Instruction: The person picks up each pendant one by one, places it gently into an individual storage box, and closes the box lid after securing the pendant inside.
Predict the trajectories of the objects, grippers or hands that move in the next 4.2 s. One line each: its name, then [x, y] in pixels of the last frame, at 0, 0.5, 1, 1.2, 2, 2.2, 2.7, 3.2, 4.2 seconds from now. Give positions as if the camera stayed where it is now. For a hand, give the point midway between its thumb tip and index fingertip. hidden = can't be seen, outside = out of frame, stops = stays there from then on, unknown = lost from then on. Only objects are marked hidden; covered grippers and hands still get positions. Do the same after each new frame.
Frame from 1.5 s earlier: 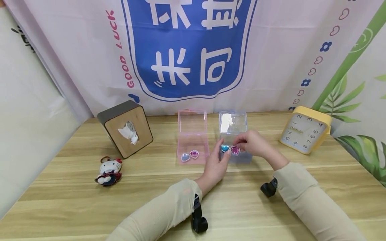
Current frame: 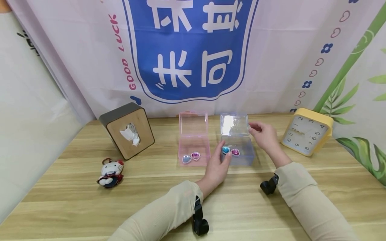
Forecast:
right hand: [244, 126] [246, 128] [243, 122] [245, 118] [250, 119] [251, 123] [249, 134] [246, 143] [245, 143]

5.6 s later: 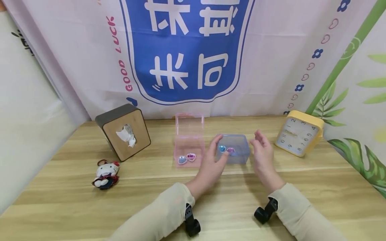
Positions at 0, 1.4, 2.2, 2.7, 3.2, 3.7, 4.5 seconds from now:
left hand: [219, 143] [171, 147] [174, 148] [174, 148] [174, 148] [174, 148] [169, 142]
right hand: [249, 135] [201, 122] [195, 118] [196, 119] [198, 128] [199, 138] [199, 144]

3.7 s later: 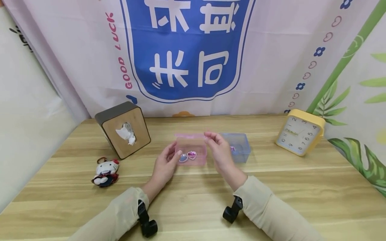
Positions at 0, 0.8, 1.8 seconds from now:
left hand: [174, 146] [168, 140] [174, 147]

